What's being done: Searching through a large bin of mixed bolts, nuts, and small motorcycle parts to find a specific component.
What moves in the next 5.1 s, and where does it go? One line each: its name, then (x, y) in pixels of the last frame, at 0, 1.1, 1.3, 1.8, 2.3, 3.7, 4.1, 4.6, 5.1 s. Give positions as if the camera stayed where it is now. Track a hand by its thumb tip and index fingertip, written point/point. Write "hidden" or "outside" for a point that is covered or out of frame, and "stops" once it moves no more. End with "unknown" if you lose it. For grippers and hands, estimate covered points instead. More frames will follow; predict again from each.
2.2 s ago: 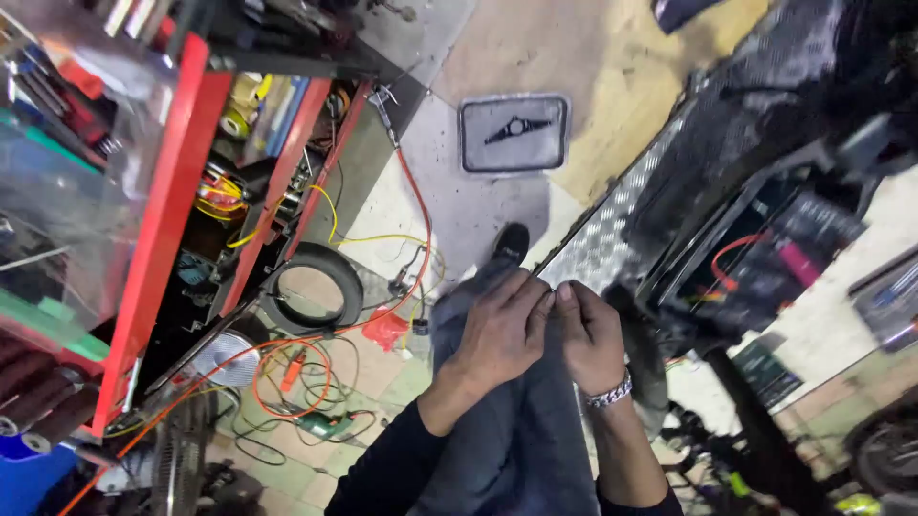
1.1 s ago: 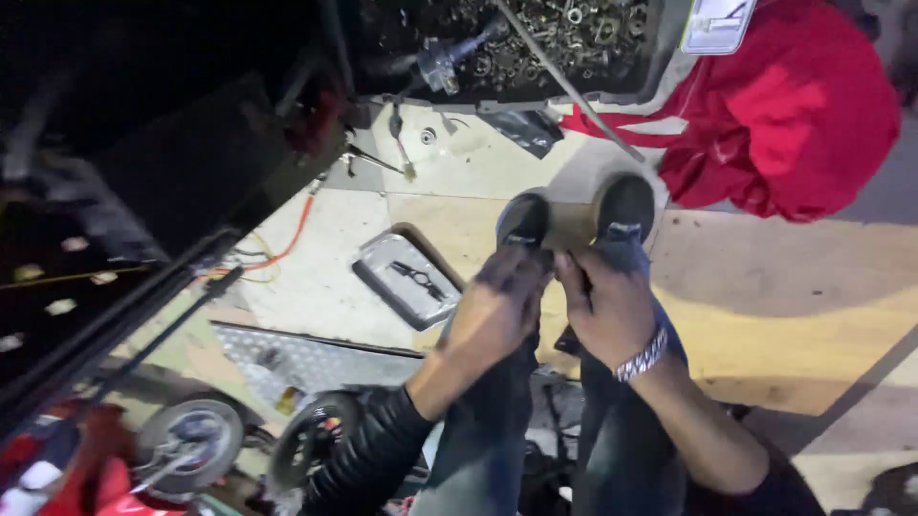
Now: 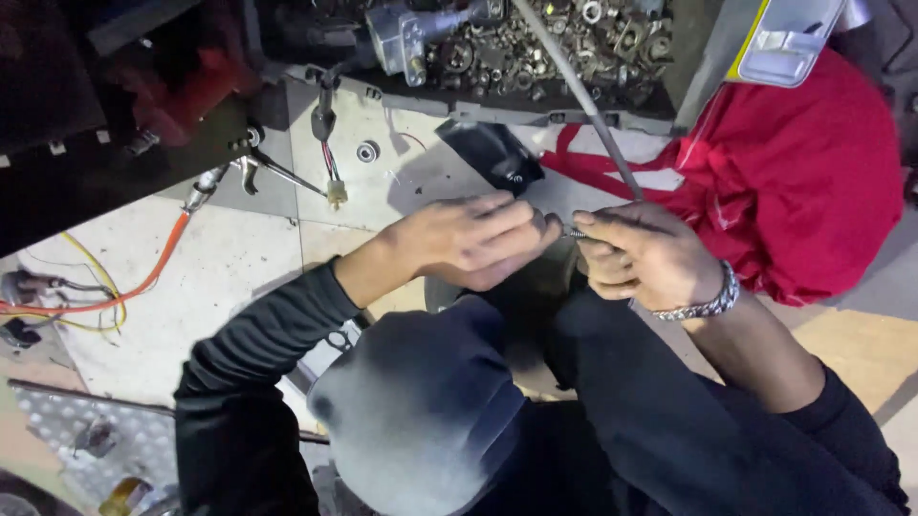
ignition switch with key and wires: (402, 36) (402, 36) (390, 24) (438, 219) (399, 179) stops
gray flexible hose: (574, 86) (547, 46) (582, 24) (533, 215) (546, 173) stops
small dark bolt: (569, 232) hidden hidden hidden hidden hidden (642, 28) stops
left hand: (533, 243)/(552, 227) (436, 98)/(408, 45) (402, 59)/(379, 6) (442, 246)/(447, 204) outside outside (593, 79)/(608, 24) outside (562, 68)/(562, 26)
right hand: (605, 214)/(604, 244) (569, 104)/(576, 109) (584, 96)/(571, 108) (561, 240)/(556, 234) (610, 63)/(618, 60) (629, 37)/(639, 36) (639, 36)/(654, 28) (641, 38)/(652, 46) (640, 32)/(654, 44)

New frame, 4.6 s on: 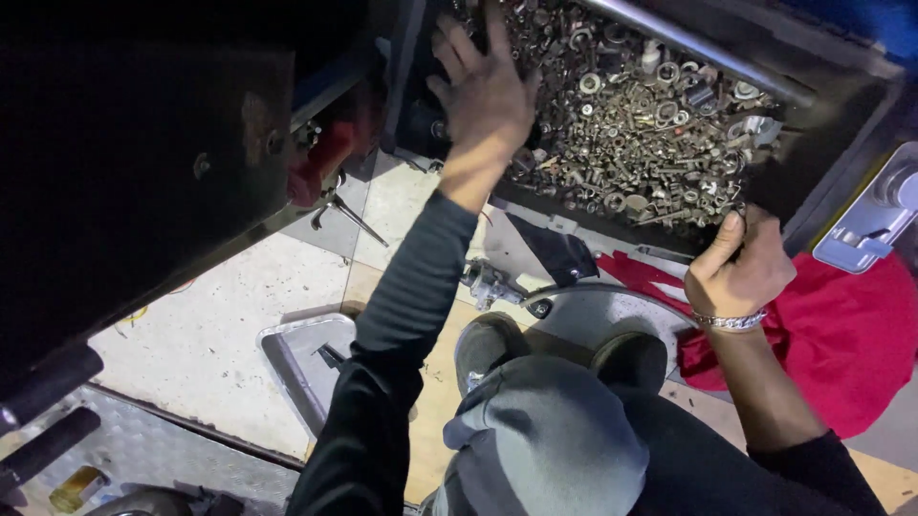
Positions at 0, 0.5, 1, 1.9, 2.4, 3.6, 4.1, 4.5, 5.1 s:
long steel tube: (696, 46) (696, 46) (696, 46) (696, 46) (696, 46) (663, 159) (448, 234) (717, 311) (695, 312)
left hand: (543, 76)/(492, 11) (667, 229)/(671, 191) (605, 172)/(621, 148) (642, 176)/(637, 149) (426, 107)/(444, 55) (615, 213)/(613, 208) (451, 285)/(431, 236) (603, 378)/(655, 328) (759, 344)/(728, 353)
right hand: (738, 219)/(741, 222) (739, 215)/(742, 220) (735, 217)/(736, 217) (730, 219)/(737, 207) (725, 217)/(732, 220) (658, 153)/(630, 158) (465, 182)/(459, 165) (708, 284)/(694, 273) (712, 234)/(712, 265)

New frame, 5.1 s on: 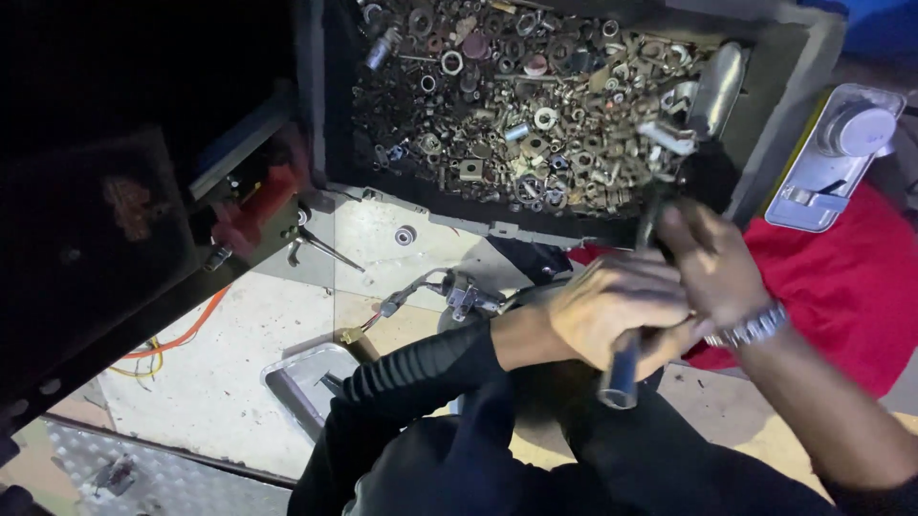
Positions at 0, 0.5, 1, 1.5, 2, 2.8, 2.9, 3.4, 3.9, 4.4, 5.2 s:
long steel tube: (635, 301) (412, 266) (625, 275) (490, 182) (406, 143) (608, 228) (590, 227) (413, 210) (535, 291) (567, 273) (334, 231)
left hand: (691, 328)/(665, 341) (477, 253)/(459, 278) (686, 290)/(638, 305) (505, 204)/(498, 233) (328, 154)/(363, 202) (644, 274)/(603, 279) (627, 267)/(585, 267) (430, 233)/(415, 251) (537, 318)/(515, 346) (614, 312)/(572, 309) (268, 264)/(305, 289)
right hand: (662, 213)/(669, 244) (416, 165)/(416, 169) (592, 306)/(584, 300) (584, 319)/(574, 313) (574, 325)/(561, 314) (573, 323)/(563, 318) (578, 322)/(571, 319) (574, 336)/(565, 326) (564, 337)/(558, 328) (567, 330)/(560, 335) (558, 339)/(550, 333)

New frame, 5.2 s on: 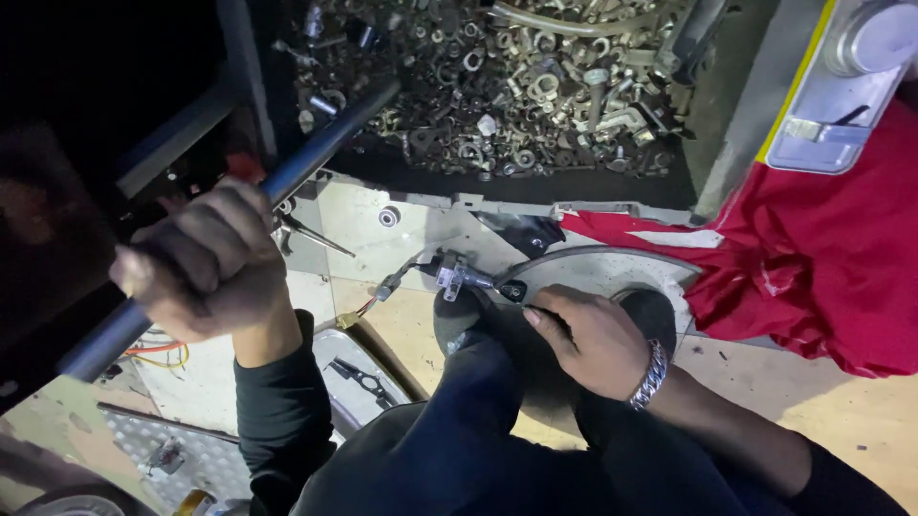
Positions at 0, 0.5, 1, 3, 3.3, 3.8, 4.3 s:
long steel tube: (244, 215) (371, 218) (297, 128) outside (506, 34) outside (345, 9)
silver handlebar clamp bracket: hidden hidden hidden hidden hidden (645, 98) (532, 130)
left hand: (141, 256)/(211, 279) (296, 210)/(318, 262) (290, 132)/(283, 163) (524, 8)/outside outside/(542, 19) outside outside/(343, 46)
right hand: (530, 316)/(525, 310) (525, 306)/(531, 294) (537, 306)/(533, 297) (572, 321)/(568, 312) (566, 316)/(561, 302) (569, 319)/(565, 312) (565, 314)/(559, 305)

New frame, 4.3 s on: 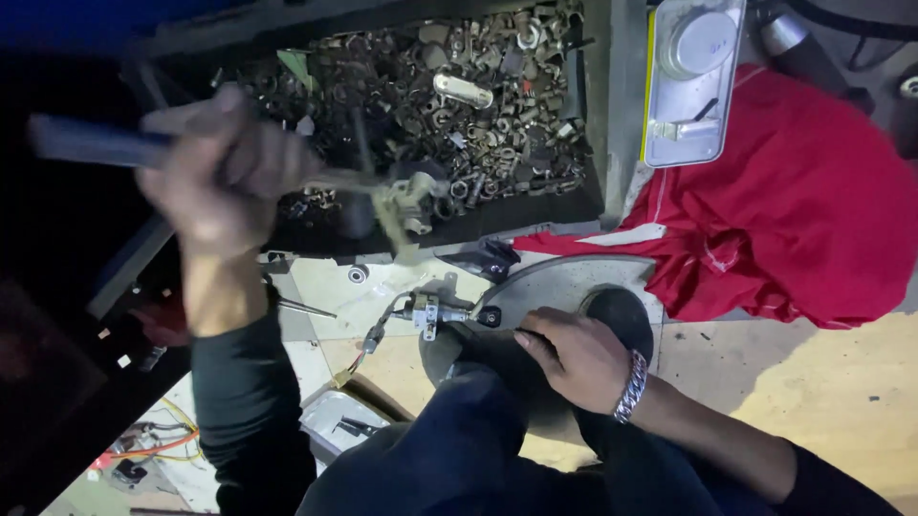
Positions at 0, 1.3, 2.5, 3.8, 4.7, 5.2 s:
long steel tube: (215, 158) (161, 244) (350, 127) (206, 226) (172, 141) (172, 141)
left hand: (233, 105)/(227, 181) (162, 223)/(141, 193) (370, 105)/(382, 157) (228, 169)/(235, 240) (446, 102)/(450, 82) (443, 105)/(447, 82)

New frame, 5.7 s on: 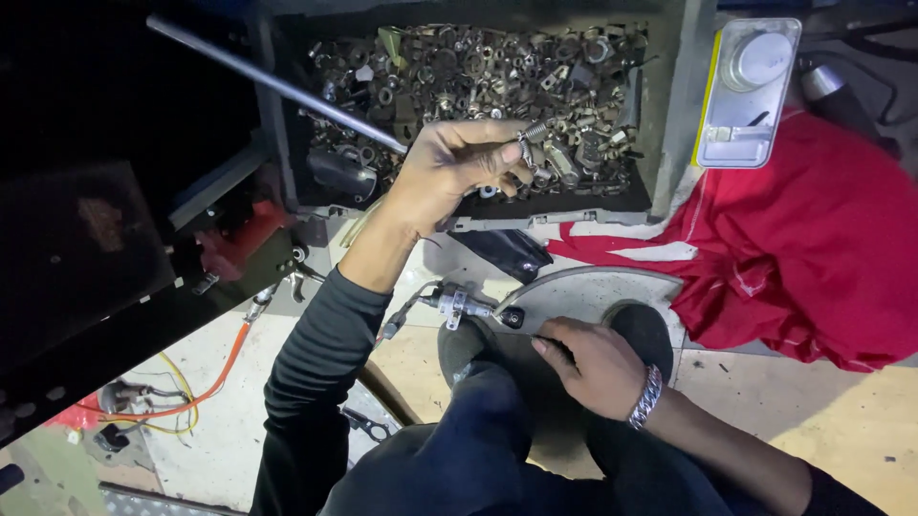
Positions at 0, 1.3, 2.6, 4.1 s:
small dark bolt: hidden hidden (621, 271) (598, 211)
silver bolt: (526, 148) (539, 197) (596, 287) hidden
left hand: (519, 156)/(531, 130) (533, 189)/(543, 175) (590, 302)/(594, 292) (593, 140)/(638, 118)
right hand: (536, 344)/(534, 336) (543, 335)/(539, 339) (601, 291)/(608, 282) (599, 205)/(604, 200)

